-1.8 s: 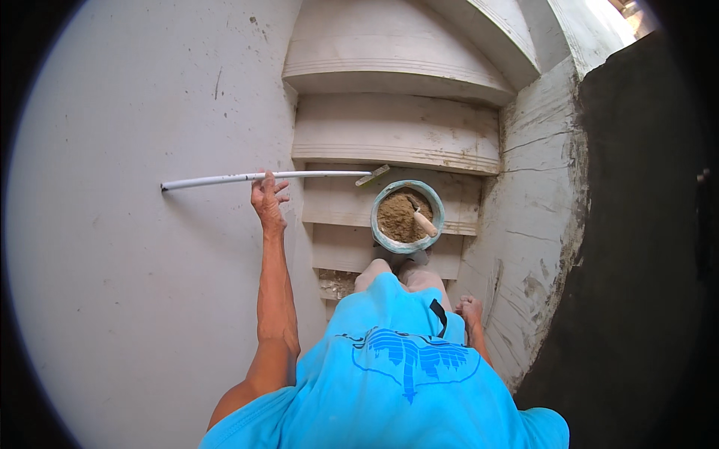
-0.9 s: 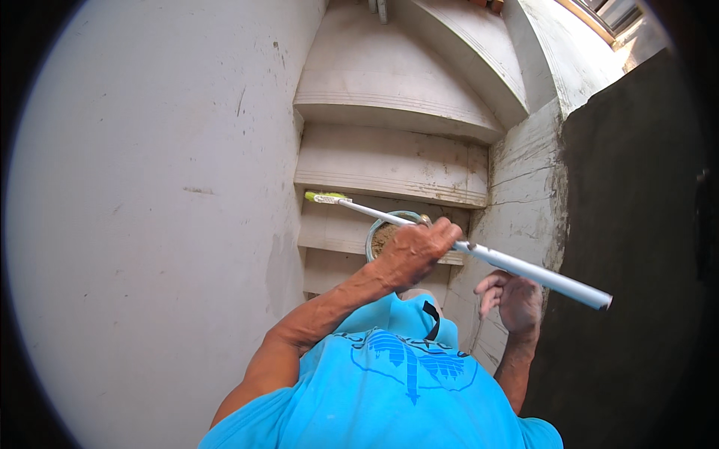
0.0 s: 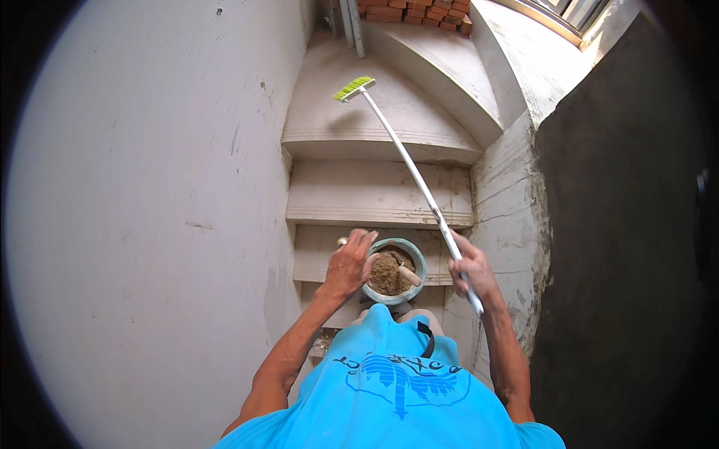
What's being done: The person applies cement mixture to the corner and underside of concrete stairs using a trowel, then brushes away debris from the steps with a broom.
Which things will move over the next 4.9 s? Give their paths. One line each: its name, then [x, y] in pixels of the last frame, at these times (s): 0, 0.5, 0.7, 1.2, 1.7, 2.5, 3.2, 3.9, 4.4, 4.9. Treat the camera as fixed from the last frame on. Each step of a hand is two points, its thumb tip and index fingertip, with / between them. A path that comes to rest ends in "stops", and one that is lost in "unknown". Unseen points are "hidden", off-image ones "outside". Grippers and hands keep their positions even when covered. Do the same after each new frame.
white-handled broom with green bristles: [422, 187] [446, 192] [498, 256] [427, 202] [487, 290] [508, 137] [495, 93] [528, 212] [509, 158] [497, 266]
left hand: [378, 257]/[377, 234] [329, 316]/[323, 306] [326, 325]/[320, 318] [326, 278]/[322, 272] [311, 327]/[309, 327] [308, 296]/[306, 293] [296, 346]/[296, 346] [325, 302]/[324, 301] [305, 309]/[305, 308] [320, 312]/[320, 314]
right hand: [455, 269]/[448, 232] [468, 267]/[466, 241] [494, 350]/[497, 320] [454, 282]/[450, 251] [485, 381]/[492, 350] [526, 205]/[521, 172] [517, 133]/[514, 120] [542, 351]/[551, 305] [530, 244]/[529, 206] [505, 392]/[513, 361]

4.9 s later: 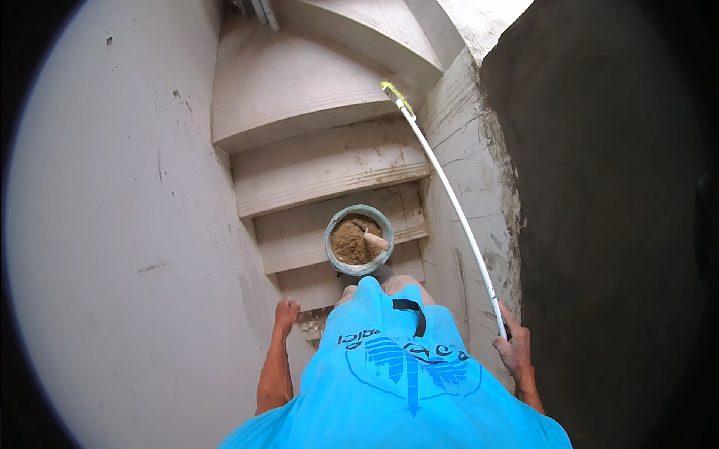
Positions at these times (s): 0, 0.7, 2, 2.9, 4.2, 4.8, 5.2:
white-handled broom with green bristles: [462, 217] [355, 216] [474, 256] [375, 229] [336, 202] [332, 157] [321, 115]
left hand: [300, 303]/[300, 304] [289, 301]/[288, 300] [295, 298]/[294, 298] [296, 322]/[296, 323] [300, 340]/[300, 337] [292, 337]/[292, 334] [301, 358]/[301, 356]
right hand: [501, 342]/[502, 309] [414, 277]/[397, 258] [504, 346]/[498, 314] [450, 304]/[431, 273] [421, 236]/[401, 219] [417, 141]/[395, 136] [389, 77]/[374, 76]

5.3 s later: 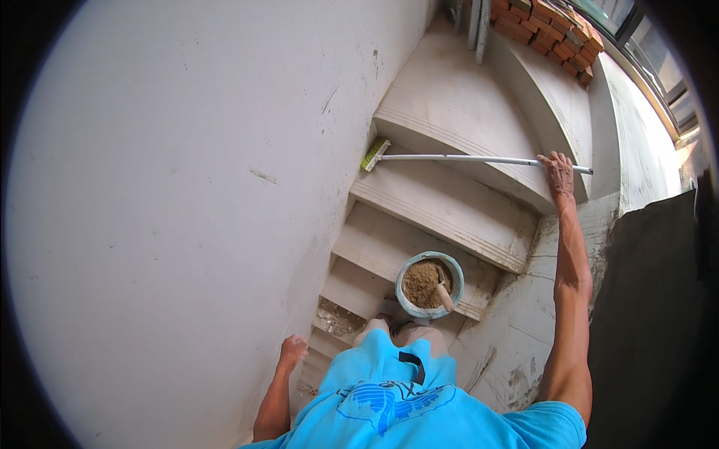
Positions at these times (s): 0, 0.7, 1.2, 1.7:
white-handled broom with green bristles: [480, 158] [447, 237] [443, 230] [457, 203]
left hand: [305, 343]/[306, 340] [317, 336]/[318, 333] [317, 326]/[319, 322] [324, 337]/[324, 336]
right hand: [552, 166]/[541, 157] [527, 299]/[520, 298] [490, 297]/[482, 272] [510, 249]/[498, 228]

